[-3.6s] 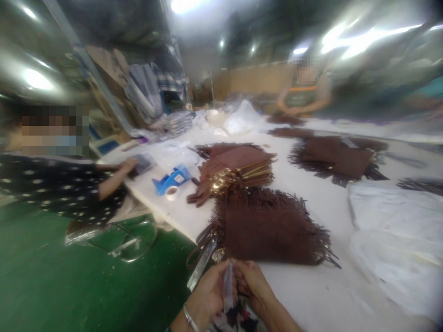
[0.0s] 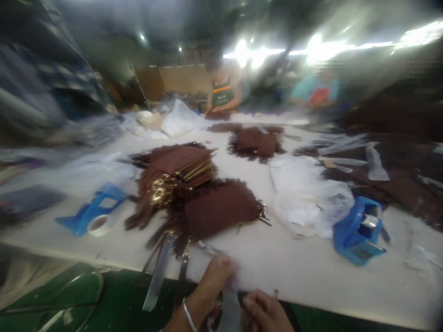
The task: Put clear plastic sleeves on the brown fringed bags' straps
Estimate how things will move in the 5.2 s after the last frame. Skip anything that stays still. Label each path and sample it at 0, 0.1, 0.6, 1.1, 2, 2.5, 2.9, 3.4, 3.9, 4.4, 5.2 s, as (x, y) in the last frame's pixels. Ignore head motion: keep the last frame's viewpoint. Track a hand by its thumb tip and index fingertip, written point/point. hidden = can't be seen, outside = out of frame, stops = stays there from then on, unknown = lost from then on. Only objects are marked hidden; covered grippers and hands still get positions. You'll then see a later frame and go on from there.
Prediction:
clear plastic sleeve: (230, 304) (227, 305) (209, 297) (179, 309) (144, 297) (148, 316) outside outside (140, 328) (151, 324) outside
left hand: (241, 265)/(238, 272) (237, 269)/(234, 276) (208, 287)/(212, 296) (186, 282)/(183, 293) (149, 291)/(140, 302) (149, 294)/(150, 314) (152, 302)/(153, 320) (148, 317)/(139, 326) (141, 311)/(141, 330) outside outside

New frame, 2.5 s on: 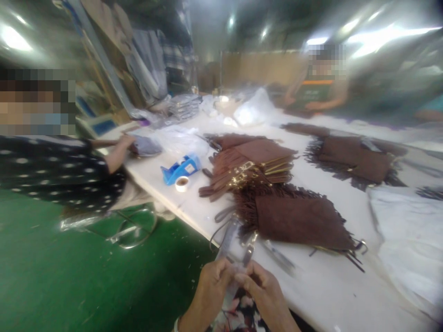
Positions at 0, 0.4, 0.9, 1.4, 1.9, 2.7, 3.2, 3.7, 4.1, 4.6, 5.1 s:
clear plastic sleeve: (231, 284) (227, 299) (217, 292) (221, 288) (230, 291) (222, 300) (220, 300) (225, 301) (222, 305) (223, 311) (224, 312)
left hand: (235, 266)/(231, 282) (235, 274)/(232, 289) (225, 282)/(216, 284) (222, 274)/(218, 289) (231, 304)/(224, 299) (214, 299)/(212, 322) (216, 303)/(215, 302) (213, 300)/(211, 309) (209, 298)/(210, 293) (215, 306)/(213, 306) (220, 301)/(219, 308)
right hand: (239, 274)/(247, 285) (240, 281)/(243, 288) (248, 294)/(251, 308) (237, 288)/(235, 287) (250, 275)/(250, 287) (243, 286)/(246, 301) (239, 290)/(243, 304) (247, 289)/(243, 295) (248, 300)/(244, 304) (244, 297)/(237, 304) (241, 296)/(237, 303)

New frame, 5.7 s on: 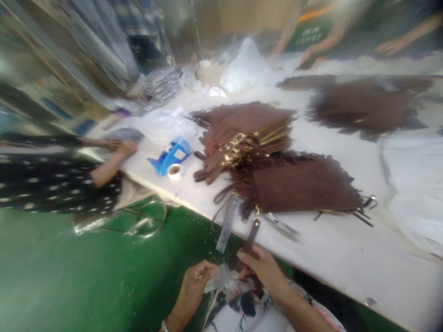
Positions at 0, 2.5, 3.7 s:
brown fringed bag: (302, 184) (295, 191) (292, 198)
clear plastic sleeve: (223, 280) (234, 268) (244, 261)
left hand: (215, 270)/(218, 274) (238, 260)/(234, 263) (247, 250)/(246, 251)
right hand: (238, 253)/(239, 255) (250, 229)/(252, 240) (265, 237)/(254, 231)

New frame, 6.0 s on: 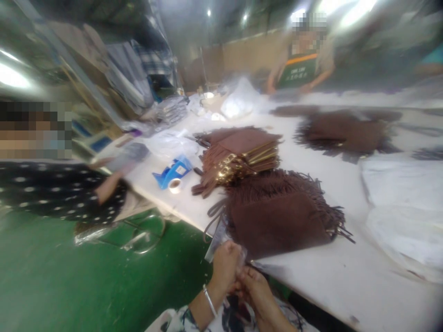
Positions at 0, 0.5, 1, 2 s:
clear plastic sleeve: (237, 267) (229, 275) (233, 274) (231, 279)
left hand: (240, 248)/(241, 253) (226, 258)/(229, 264) (236, 260)/(234, 262) (236, 265)/(233, 268)

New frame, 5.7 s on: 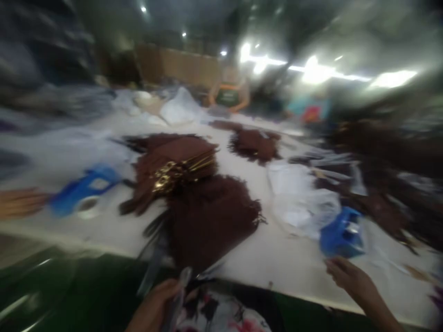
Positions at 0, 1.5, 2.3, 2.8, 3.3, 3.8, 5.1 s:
clear plastic sleeve: (178, 297) (167, 322) (172, 316) (169, 320) (169, 324) (171, 323) outside
left hand: (184, 272)/(185, 276) (171, 310)/(176, 304) (175, 298)/(175, 309) (174, 298)/(175, 307) (175, 298)/(175, 307) (172, 294)/(174, 310) (181, 307)/(182, 309)
right hand: (322, 261)/(324, 266) (185, 296)/(176, 307) (184, 294)/(179, 285) (183, 295)/(176, 286) (190, 293)/(178, 290) (190, 292)/(182, 291) (188, 292)/(186, 293)

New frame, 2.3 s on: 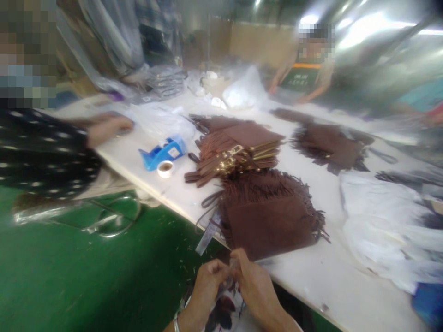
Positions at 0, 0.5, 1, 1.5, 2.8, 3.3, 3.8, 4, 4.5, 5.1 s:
clear plastic sleeve: (227, 281) (225, 283) (225, 286) (226, 286) (215, 296) (213, 294) (220, 300) (218, 303) (218, 296) (225, 287)
left hand: (230, 268)/(229, 277) (230, 269)/(229, 275) (231, 268)/(228, 275) (229, 264)/(228, 277) (232, 278)/(232, 280) (230, 263)/(230, 275) (232, 272)/(239, 282) (236, 273)/(241, 282) (236, 265)/(238, 281) (240, 273)/(233, 284)
right hand: (238, 269)/(233, 259) (238, 270)/(230, 259) (244, 272)/(233, 263) (243, 270)/(235, 266) (239, 269)/(237, 269) (240, 269)/(238, 269) (241, 274)/(241, 276) (241, 276)/(241, 278) (242, 278)/(234, 260) (274, 295)/(268, 292)

